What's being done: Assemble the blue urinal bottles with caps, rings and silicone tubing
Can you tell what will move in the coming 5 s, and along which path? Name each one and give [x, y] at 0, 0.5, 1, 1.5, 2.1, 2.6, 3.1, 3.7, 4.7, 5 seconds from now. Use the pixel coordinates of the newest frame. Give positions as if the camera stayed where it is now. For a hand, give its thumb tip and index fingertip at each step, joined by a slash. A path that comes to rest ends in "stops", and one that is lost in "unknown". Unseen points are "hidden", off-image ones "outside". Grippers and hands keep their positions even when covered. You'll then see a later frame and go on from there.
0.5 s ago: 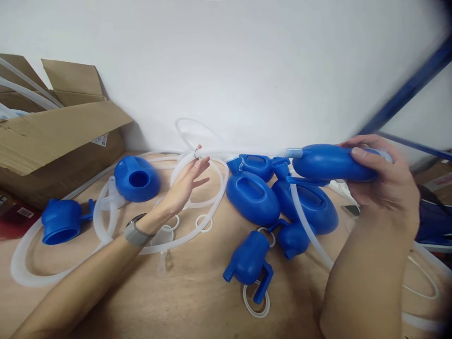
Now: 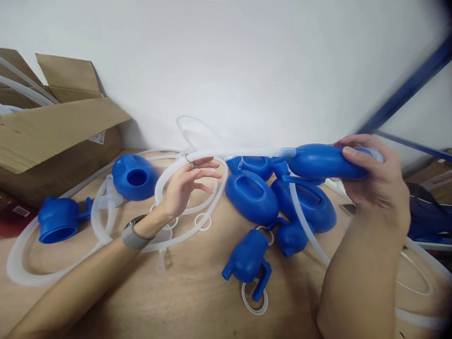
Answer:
blue funnel receiver with flared white rim: [328, 162] [324, 165] [328, 179] [253, 173] [255, 177] [254, 173] [264, 170] [257, 170] [251, 171] [264, 168]
small metal hose clamp: [189, 160] [189, 161] [204, 173] [213, 177] [220, 182] [219, 176] [226, 170] [214, 168] [210, 169] [221, 166]
translucent silicone tube: [212, 153] [213, 156] [198, 172] [156, 176] [157, 178] [153, 175] [157, 169] [151, 169] [148, 172] [153, 169]
left hand: [202, 166]/[213, 160] [203, 161]/[205, 178] [217, 179]/[206, 197] [230, 181]/[218, 202] [223, 187]/[209, 202] [226, 181]/[219, 198] [223, 171]/[223, 191] [221, 173]/[212, 193] [211, 174]/[206, 189] [215, 173]/[208, 189]
right hand: [333, 153]/[344, 145] [326, 155]/[336, 147] [330, 173]/[339, 156] [254, 175]/[262, 164] [255, 185]/[260, 172] [253, 176]/[261, 166] [264, 172]/[277, 163] [253, 179]/[268, 170] [247, 180]/[259, 172] [262, 174]/[278, 166]

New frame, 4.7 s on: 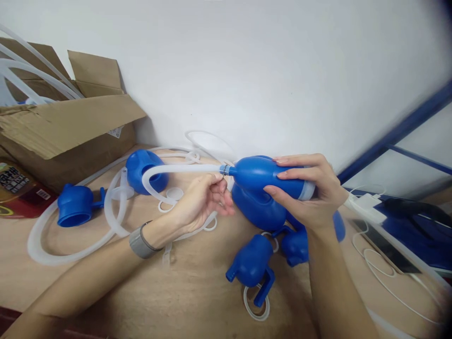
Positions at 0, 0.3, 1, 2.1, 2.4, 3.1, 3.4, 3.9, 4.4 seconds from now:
blue funnel receiver with flared white rim: [267, 176] [279, 175] [270, 186] [293, 213] [275, 205] [265, 162] [264, 161] [259, 167] [300, 146]
small metal hose clamp: [225, 170] [236, 169] [229, 188] [238, 217] [237, 227] [260, 174] [260, 174] [260, 175] [304, 142]
translucent silicone tube: [168, 169] [171, 166] [159, 182] [156, 193] [159, 193] [163, 182] [167, 182] [166, 174] [229, 137]
blue urinal bottle: [259, 206] [259, 206] [259, 206] [259, 206] [259, 206] [257, 203] [256, 202] [254, 202] [277, 184]
left hand: [225, 176]/[219, 190] [231, 176]/[222, 190] [225, 190]/[225, 193] [233, 219]/[226, 222] [246, 228]/[233, 240] [267, 166]/[259, 181] [270, 167]/[263, 180] [264, 171]/[256, 184] [240, 160]/[236, 153]
right hand: [261, 184]/[275, 178] [277, 181]/[295, 174] [271, 191]/[286, 185] [297, 232]/[309, 224] [284, 217]/[313, 176] [262, 193]/[277, 195] [261, 196]/[278, 198] [261, 191]/[276, 195] [297, 167]/[303, 176]

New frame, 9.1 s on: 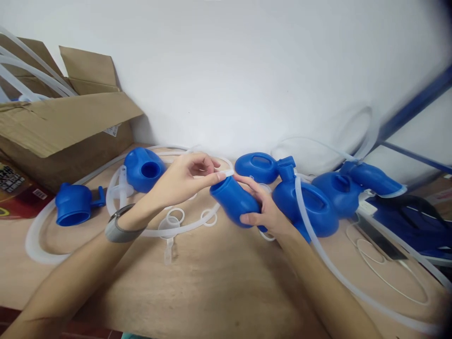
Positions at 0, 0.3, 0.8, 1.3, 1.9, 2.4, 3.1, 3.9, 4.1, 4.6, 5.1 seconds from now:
blue funnel receiver with handle: [237, 202] [241, 196] [247, 201] [246, 204] [260, 183] [264, 185] [263, 189] [237, 220] [247, 214] [251, 206] [247, 214]
large white rim ring: [222, 175] [223, 176] [228, 188] [224, 191] [226, 175] [231, 182] [235, 199] [195, 213] [212, 209] hidden hidden
blue urinal bottle: [145, 169] [145, 169] [145, 169] [145, 169] [145, 169] [145, 169] [145, 169] [145, 169] [145, 169] [148, 170] [164, 175]
left hand: [228, 175]/[211, 179] [227, 185]/[224, 172] [227, 205]/[240, 177] [227, 207]/[240, 181] [230, 195]/[236, 159] [231, 207]/[242, 159] [232, 219]/[260, 179] [220, 170]/[238, 185] [223, 169]/[233, 180] [154, 181]/[154, 169] [187, 170]/[189, 159]
right hand: [236, 221]/[228, 175] [238, 214]/[231, 172] [243, 222]/[232, 179] [254, 200]/[234, 173] [263, 194]/[265, 166] [274, 178]/[261, 163] [266, 174]/[251, 177] [229, 258]/[222, 215] [244, 241]/[229, 206] [248, 218]/[235, 202] [240, 235]/[238, 215]

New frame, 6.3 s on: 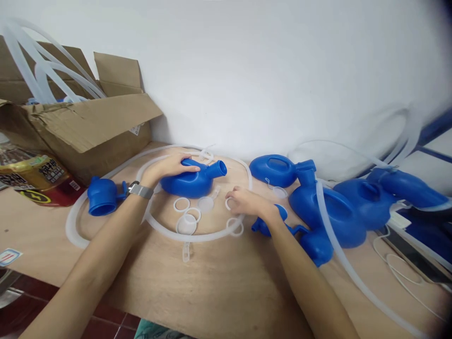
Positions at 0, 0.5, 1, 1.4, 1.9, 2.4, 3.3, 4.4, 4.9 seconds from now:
small white sealing ring: [231, 202] [225, 171] [224, 171] [223, 171] [222, 171] [222, 171] [221, 172] [228, 167] [228, 167]
right hand: [232, 207]/[225, 195] [223, 180]/[216, 164] [225, 177]/[213, 163] [223, 178]/[214, 164] [221, 178]/[213, 164] [218, 178]/[215, 163] [216, 158]/[207, 147] [212, 189]/[213, 183] [210, 216]/[208, 210]

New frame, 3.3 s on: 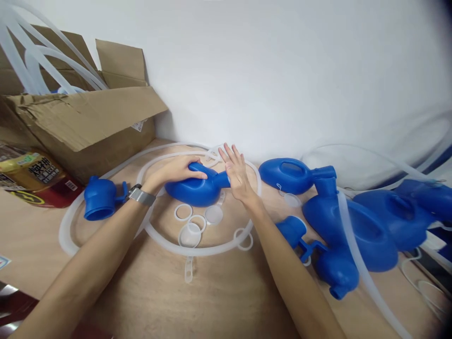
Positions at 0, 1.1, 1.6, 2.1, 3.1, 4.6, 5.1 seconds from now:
blue urinal bottle: [194, 186] [195, 184] [198, 182] [202, 185] [210, 186] stops
small white sealing ring: [230, 178] [237, 172] stops
translucent cap with strap: [213, 216] [213, 216] [216, 217] [241, 216] [246, 214] stops
translucent silicone tube with connector cap: [201, 251] [201, 251] [201, 251] [201, 251] [261, 125] [397, 288] [320, 221]
left hand: [208, 175]/[202, 170] [211, 171]/[203, 165] [209, 168]/[202, 164] [213, 172]/[209, 164] [168, 138]/[183, 151] [302, 213]/[329, 208] [325, 271]/[323, 268]
right hand: [226, 163]/[216, 149] [219, 197]/[220, 190] [216, 225]/[214, 218] [237, 225]/[236, 218] [349, 165]/[329, 155] unknown

